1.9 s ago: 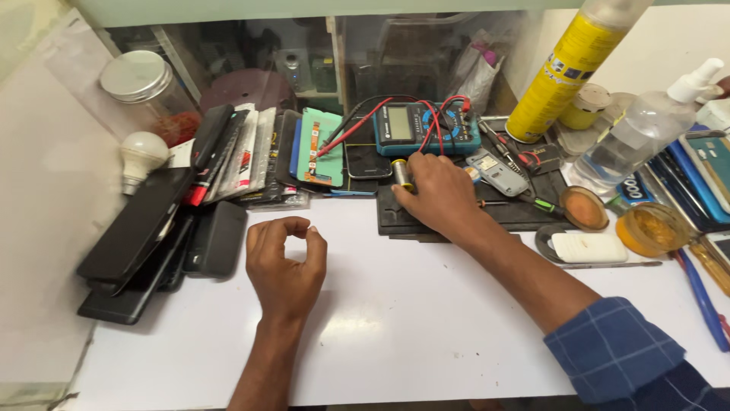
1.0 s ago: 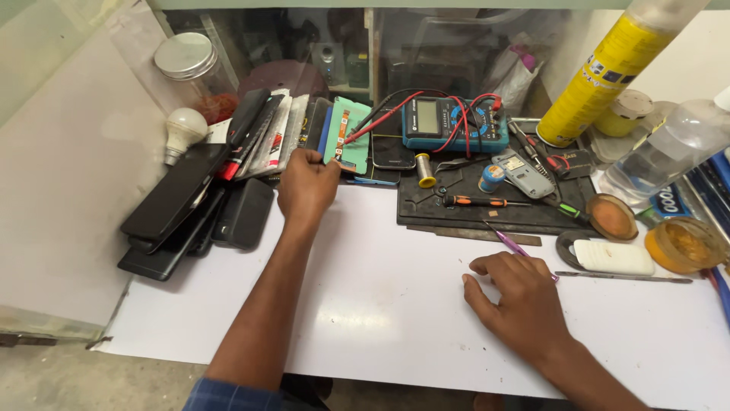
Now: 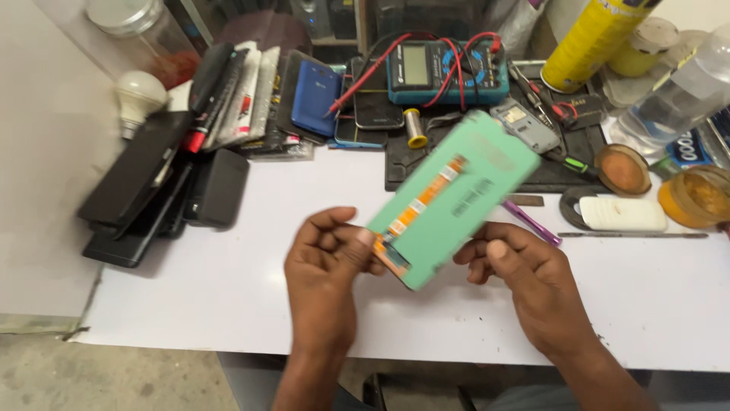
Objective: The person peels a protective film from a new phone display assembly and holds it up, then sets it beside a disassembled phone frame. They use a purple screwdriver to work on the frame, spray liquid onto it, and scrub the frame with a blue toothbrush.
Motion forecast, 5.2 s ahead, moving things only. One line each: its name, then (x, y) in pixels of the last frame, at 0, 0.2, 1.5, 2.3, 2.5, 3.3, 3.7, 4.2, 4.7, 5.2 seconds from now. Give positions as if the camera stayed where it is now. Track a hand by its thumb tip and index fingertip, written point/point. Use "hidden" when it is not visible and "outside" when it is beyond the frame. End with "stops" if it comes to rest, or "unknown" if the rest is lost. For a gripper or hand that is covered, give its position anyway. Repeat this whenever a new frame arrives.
green-backed phone display assembly with orange flex cable: (452, 200) (501, 240) (514, 244) (523, 240) (511, 245) (498, 274) (484, 280) (487, 275) (506, 263) (513, 262)
left hand: (366, 235)/(354, 215) (413, 270)/(406, 252) (441, 323)/(435, 314) (424, 365)/(422, 347) (453, 333)/(444, 263) (445, 349)/(439, 334) (434, 350)/(427, 345) (434, 343)/(429, 340) (448, 342)/(448, 324) (456, 345)/(463, 321)
right hand: (494, 248)/(468, 243) (518, 265)/(487, 264) (515, 268)/(497, 276) (530, 264)/(507, 269) (517, 269)/(499, 271) (498, 297)/(483, 307) (483, 302)/(464, 309) (486, 297)/(467, 304) (507, 287)/(486, 289) (511, 288)/(492, 292)

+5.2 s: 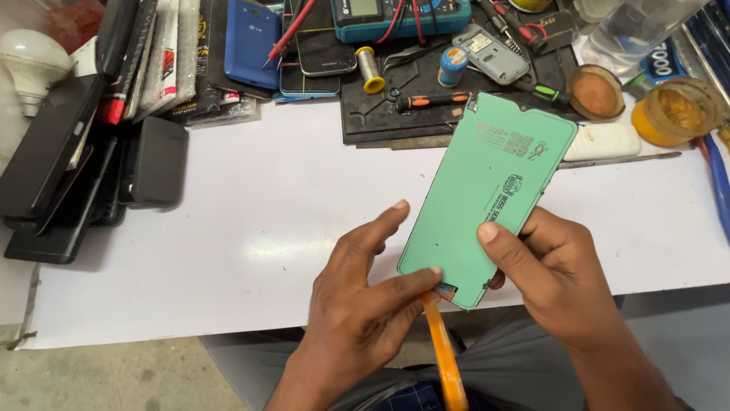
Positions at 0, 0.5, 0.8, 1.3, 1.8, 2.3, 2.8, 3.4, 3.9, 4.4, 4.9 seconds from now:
green-backed phone display assembly with orange flex cable: (487, 200) (487, 200) (497, 200) (510, 197) (512, 202) (522, 198) (521, 197) (528, 193) (493, 212) (413, 177) (445, 190)
left hand: (433, 299)/(437, 273) (440, 321)/(433, 318) (401, 319)/(435, 312) (447, 316)/(432, 308) (456, 314)/(423, 268) (446, 310)/(433, 245) (435, 305)/(450, 270) (445, 280)/(453, 275) (475, 286)/(469, 272) (437, 258)/(430, 245) (450, 265)/(443, 254)
right hand: (489, 230)/(469, 238) (499, 226)/(472, 233) (519, 217)/(486, 217) (537, 214)/(500, 217) (548, 209)/(510, 213) (553, 209)/(518, 214) (544, 215)/(509, 214) (541, 224)/(512, 226) (513, 217)/(490, 232) (471, 274)/(479, 294) (494, 302)/(495, 327)

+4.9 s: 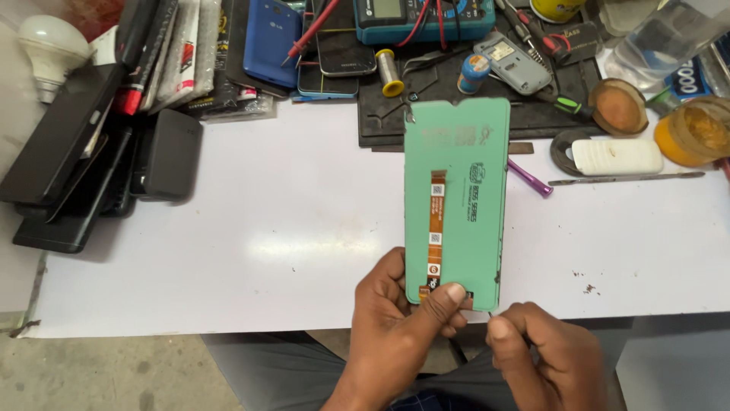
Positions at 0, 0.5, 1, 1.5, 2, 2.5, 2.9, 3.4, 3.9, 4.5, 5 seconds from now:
green-backed phone display assembly with orange flex cable: (456, 205) (387, 186) (424, 204) (440, 214) (472, 247) (467, 267) (460, 212) (438, 151) (455, 181) (452, 167) (460, 167)
left hand: (456, 283)/(449, 270) (400, 255)/(407, 247) (443, 292)/(433, 269) (447, 297)/(440, 277) (418, 223)/(410, 184) (409, 191)/(420, 198) (395, 141)/(400, 144) (360, 86)/(359, 95) (322, 71)/(313, 118) (383, 110)/(389, 132) (388, 113)/(400, 126)
right hand: (498, 322)/(497, 347) (498, 339)/(501, 360) (480, 284)/(492, 278) (557, 246)/(527, 281) (499, 270)/(485, 277) (489, 294)/(479, 295) (492, 239)/(493, 250) (469, 160)/(451, 160) (487, 178)/(461, 176) (490, 166)/(463, 165) (495, 156)/(463, 158)

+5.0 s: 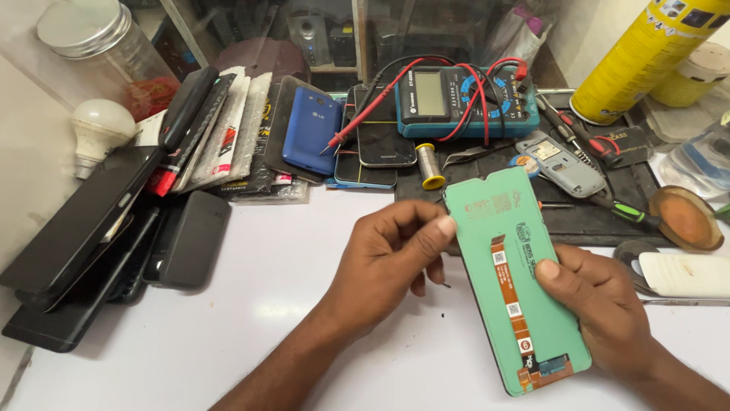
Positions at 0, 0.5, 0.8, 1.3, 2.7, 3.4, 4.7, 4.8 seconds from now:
green-backed phone display assembly with orange flex cable: (517, 281) (519, 274) (499, 262) (481, 284) (464, 280) (466, 314) (472, 283) (473, 283)
left hand: (442, 224)/(452, 235) (412, 204)/(413, 223) (441, 233)/(446, 237) (469, 273)/(480, 257) (449, 257)/(457, 201) (459, 276)/(481, 252) (486, 341)/(473, 238) (486, 341)/(472, 240)
right hand: (552, 268)/(512, 263) (550, 262)/(514, 262) (530, 274)/(502, 266) (538, 255)/(527, 278) (554, 241)/(547, 256) (553, 319)/(501, 220) (529, 343)/(511, 224) (529, 343)/(512, 226)

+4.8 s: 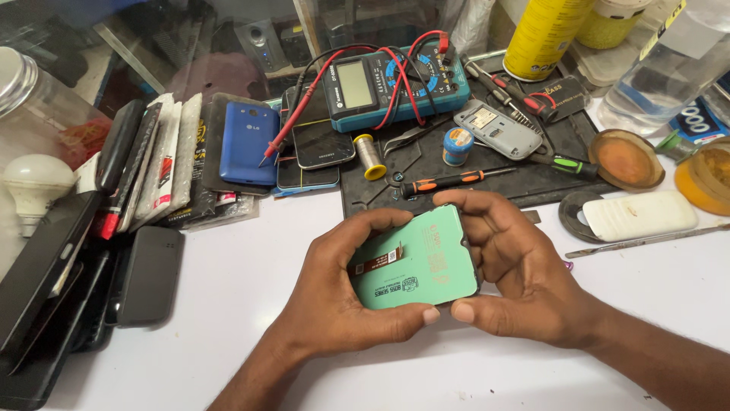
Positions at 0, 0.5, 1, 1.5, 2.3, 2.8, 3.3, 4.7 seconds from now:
green-backed phone display assembly with orange flex cable: (408, 265) (407, 263) (401, 256) (417, 252) (411, 282) (357, 260) (420, 278) (338, 306)
left hand: (425, 319)/(406, 222) (424, 317)/(403, 217) (405, 302)/(389, 208) (364, 280)/(354, 172) (326, 331)/(316, 183) (226, 299)/(203, 147) (343, 335)/(339, 186) (213, 396)/(209, 248)
right hand: (462, 313)/(440, 201) (463, 313)/(441, 204) (467, 304)/(443, 196) (491, 280)/(466, 179) (503, 321)/(464, 207) (456, 292)/(427, 160) (509, 324)/(481, 216) (473, 345)/(442, 286)

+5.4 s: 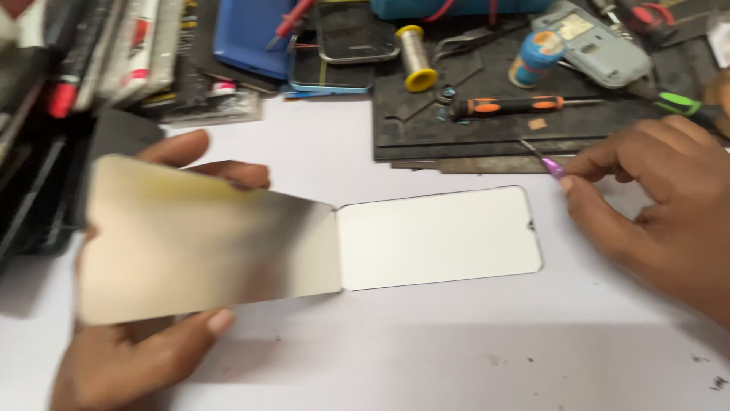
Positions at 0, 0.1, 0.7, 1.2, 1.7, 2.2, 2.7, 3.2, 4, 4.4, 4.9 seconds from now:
green-backed phone display assembly with orange flex cable: (354, 242) (350, 246) (349, 248) (413, 239) (455, 221) (437, 236) (435, 232) (440, 221) (456, 216) (477, 221) (507, 188)
purple screwdriver: (555, 169) (558, 173) (620, 127) (550, 174) (578, 178) (552, 178) (552, 178) (552, 178) (552, 178) (552, 178) hidden
left hand: (210, 321)/(194, 145) (218, 313)/(189, 145) (219, 295)/(187, 146) (324, 311)/(304, 132) (468, 281)/(459, 140) (327, 212)/(283, 134) (390, 281)/(373, 233) (416, 280)/(398, 207) (411, 261)/(403, 197) (445, 253)/(425, 226) (490, 199)/(478, 187)
right hand: (567, 187)/(579, 172) (576, 191)/(594, 176) (617, 156)/(637, 125) (563, 188)/(556, 163) (570, 184)/(568, 164) (573, 207)/(552, 185) (544, 239)/(512, 227) (538, 240)/(513, 222) (512, 224)/(545, 154) (516, 221)/(521, 181) (586, 197)/(551, 180)

